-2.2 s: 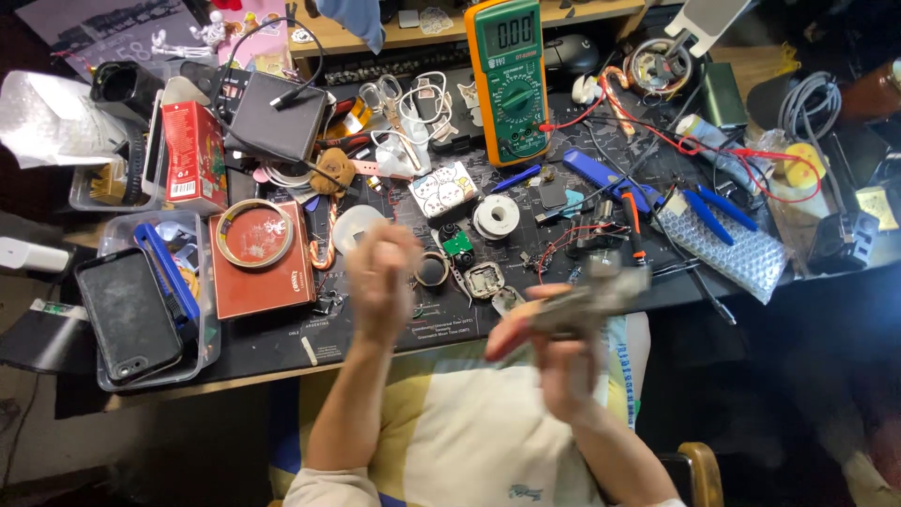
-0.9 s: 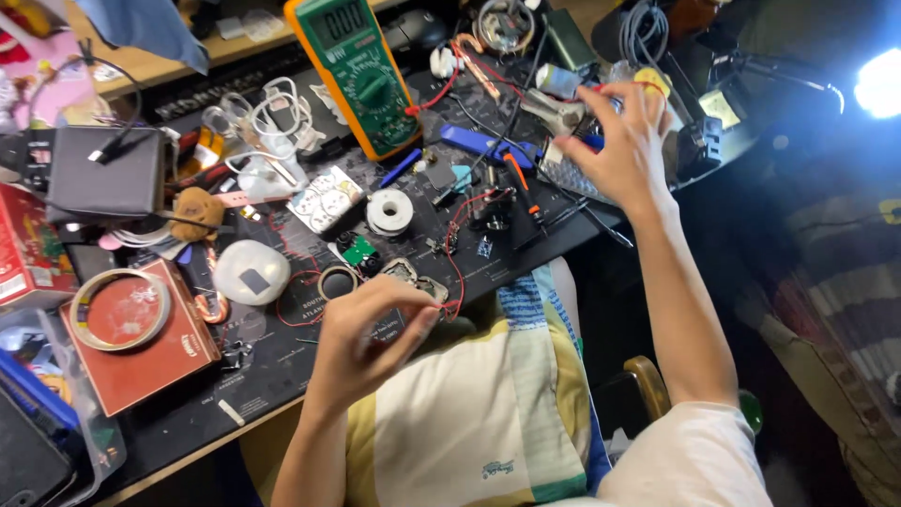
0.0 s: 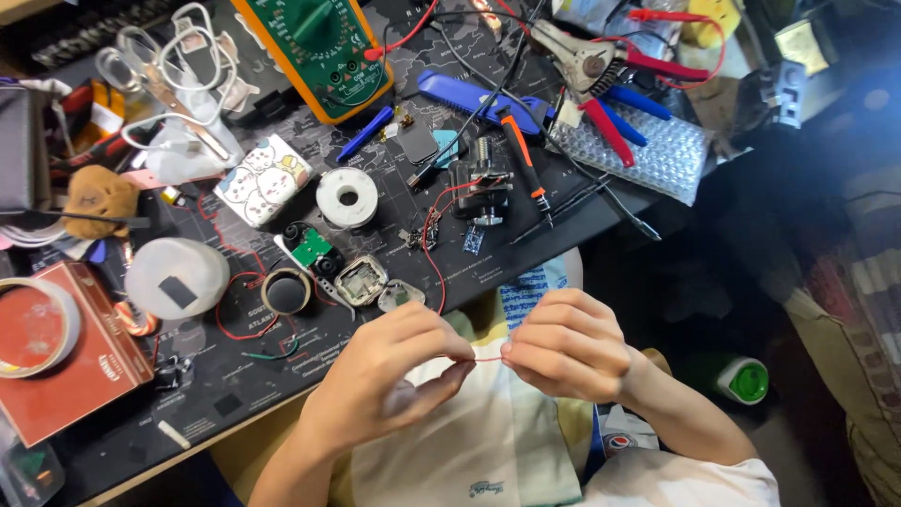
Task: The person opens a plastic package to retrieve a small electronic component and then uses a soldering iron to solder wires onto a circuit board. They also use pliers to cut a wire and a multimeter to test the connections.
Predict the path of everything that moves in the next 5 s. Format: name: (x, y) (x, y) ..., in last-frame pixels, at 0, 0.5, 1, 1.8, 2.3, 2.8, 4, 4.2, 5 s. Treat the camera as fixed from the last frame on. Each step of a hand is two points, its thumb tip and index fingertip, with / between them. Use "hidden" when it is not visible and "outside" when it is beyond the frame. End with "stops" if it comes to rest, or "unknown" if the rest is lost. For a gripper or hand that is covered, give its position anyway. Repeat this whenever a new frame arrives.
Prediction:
short red wire piece: hidden (490, 307) (435, 281) hidden hidden hidden outside hidden hidden
black soldering iron: hidden hidden hidden hidden hidden hidden (697, 159) (702, 162) (386, 182)
left hand: (469, 363)/(471, 361) (476, 307)/(470, 308) (422, 283)/(425, 284) (57, 404)/(83, 391) outside (43, 437)/(61, 415) outside (211, 376)/(220, 333) (314, 201)/(313, 199)
right hand: (506, 357)/(509, 348) (522, 318)/(514, 310) (625, 390)/(603, 398) unknown

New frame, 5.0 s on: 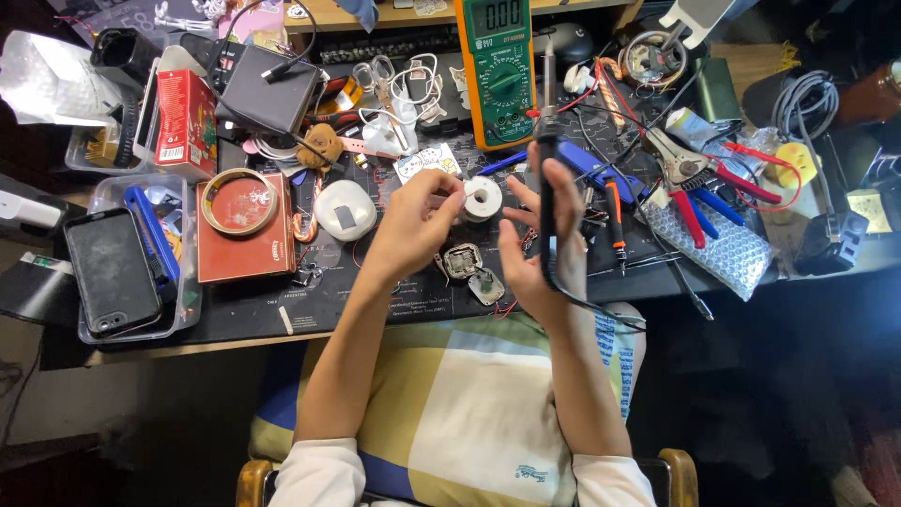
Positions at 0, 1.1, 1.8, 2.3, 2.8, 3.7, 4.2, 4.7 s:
black soldering iron: (548, 176) (520, 192) (527, 217) stops
left hand: (462, 195)/(460, 194) (414, 179)/(416, 182) (403, 178)/(404, 179) (402, 173)/(409, 173) (407, 170)/(410, 170) stops
right hand: (502, 222)/(551, 165) (494, 206)/(516, 177) (533, 216)/(557, 217) (535, 224)/(560, 229) (530, 222)/(556, 222) (525, 219)/(550, 218) stops

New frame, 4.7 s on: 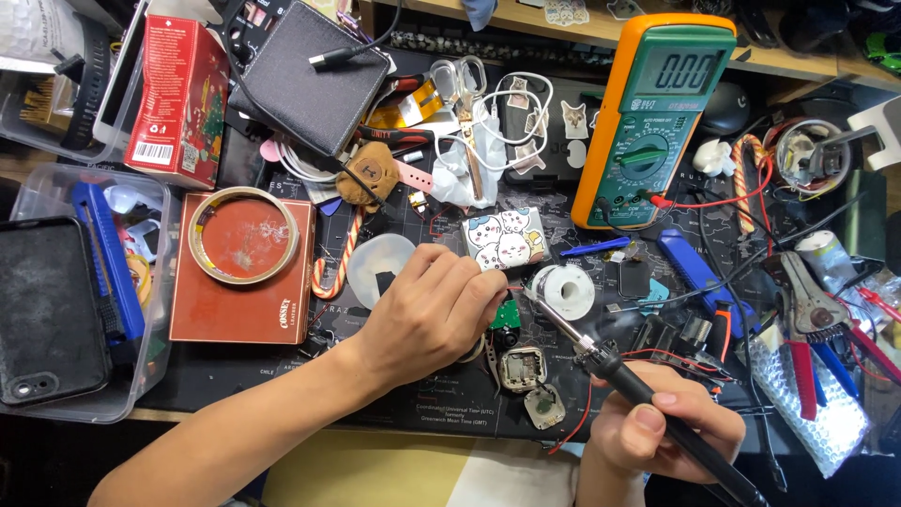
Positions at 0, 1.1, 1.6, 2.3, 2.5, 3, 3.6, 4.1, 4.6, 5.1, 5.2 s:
short red wire piece: (512, 289) (513, 293) (514, 293) (515, 295) (516, 296) (516, 297) (515, 300) (515, 295) (572, 385) (626, 470) (631, 453)
black soldering iron: (638, 393) (640, 393) (638, 392) (639, 393) (639, 395) (640, 395) (639, 396) (651, 396) (855, 485) outside outside
left hand: (503, 286)/(496, 281) (502, 292)/(498, 285) (503, 288)/(497, 283) (503, 289)/(498, 287) (505, 290)/(500, 288) (505, 292)/(500, 288) (507, 293)/(499, 290) (507, 296)/(498, 292) (491, 363)/(497, 361) (620, 473)/(608, 467) (626, 458)/(611, 451)
right hand: (648, 405)/(672, 398) (651, 403)/(672, 396) (647, 403)/(669, 396) (651, 404)/(669, 396) (650, 404)/(671, 398) (652, 406)/(672, 399) (652, 407)/(669, 399) (661, 403)/(678, 396) outside/(880, 485) outside outside

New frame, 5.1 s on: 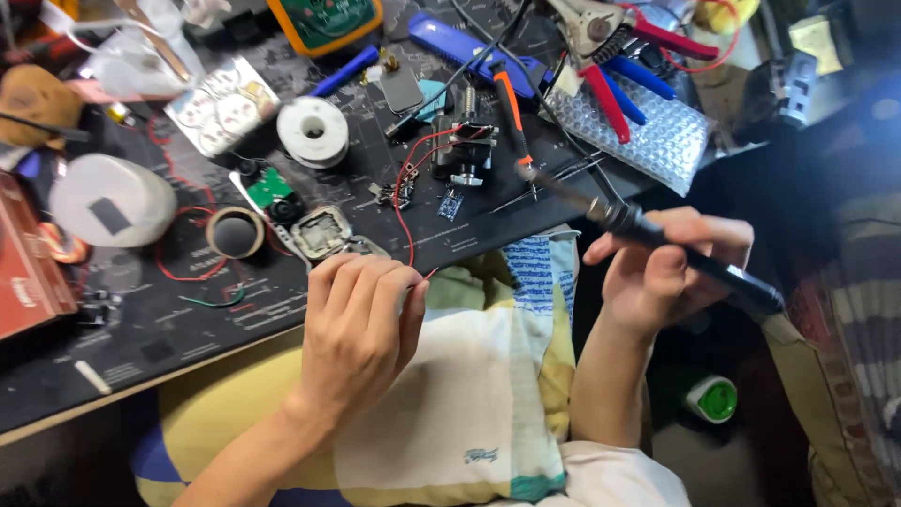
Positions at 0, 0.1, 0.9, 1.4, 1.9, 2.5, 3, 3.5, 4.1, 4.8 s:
short red wire piece: (428, 276) (439, 261) (445, 230) (441, 219) stops
black soldering iron: (655, 239) (624, 242) (570, 234) (572, 250) (586, 274) (586, 281) (575, 266) stops
left hand: (418, 282)/(412, 283) (431, 266)/(422, 269) (445, 239)/(439, 247) (436, 227)/(435, 240) (437, 228)/(436, 237) (441, 225)/(439, 236) stops
right hand: (675, 252)/(687, 232) (641, 250)/(656, 238) (589, 234)/(604, 223) (576, 238)/(580, 264) (601, 262)/(599, 272) (597, 282)/(596, 280) (587, 261)/(603, 262) (588, 245)/(573, 269) (580, 257)/(577, 266) (561, 282)/(602, 250)

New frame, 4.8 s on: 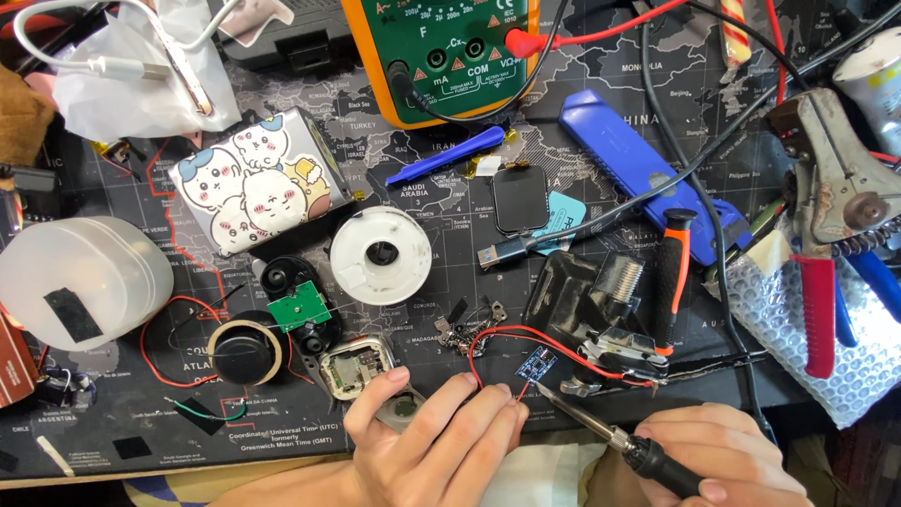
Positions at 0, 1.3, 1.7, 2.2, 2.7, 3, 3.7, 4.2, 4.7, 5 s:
short red wire piece: (522, 392) (524, 389) (522, 389) (522, 390) (522, 390) (522, 392) (521, 396) (523, 392) (527, 399) (498, 372)
black soldering iron: (664, 470) (664, 470) (662, 470) (660, 468) (659, 467) (660, 470) (666, 476) (669, 474) outside outside
left hand: (518, 409)/(506, 414) (520, 406)/(506, 417) (519, 407)/(504, 417) (518, 406)/(503, 418) (518, 407)/(502, 417) (518, 407)/(503, 417) (516, 414)/(499, 420) (519, 410)/(505, 411) (518, 411)/(510, 408) (488, 376)/(480, 382)
right hand: (634, 472)/(709, 479) (698, 504)/(678, 468) (687, 503)/(716, 482) (691, 504)/(713, 479) outside/(709, 479) (690, 500)/(711, 480) (694, 494)/(720, 487) (699, 497)/(727, 486) outside outside

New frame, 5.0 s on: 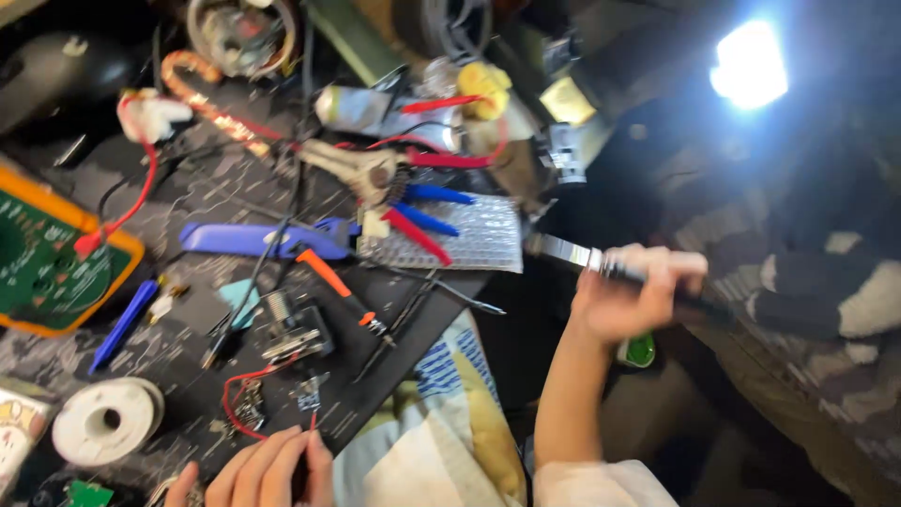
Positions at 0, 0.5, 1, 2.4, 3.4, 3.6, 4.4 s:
short red wire piece: (313, 420) (308, 409) (313, 409) (291, 403) stops
black soldering iron: (633, 279) (668, 142) (657, 147) (443, 362) (437, 370) stops
left hand: (304, 429)/(306, 438) (300, 420)/(301, 433) (303, 423)/(305, 436) (289, 416)/(291, 425) stops
right hand: (662, 266)/(667, 279) (670, 134)/(676, 137) (656, 145)/(660, 144) (465, 358)/(466, 342) (461, 375)/(457, 354) stops

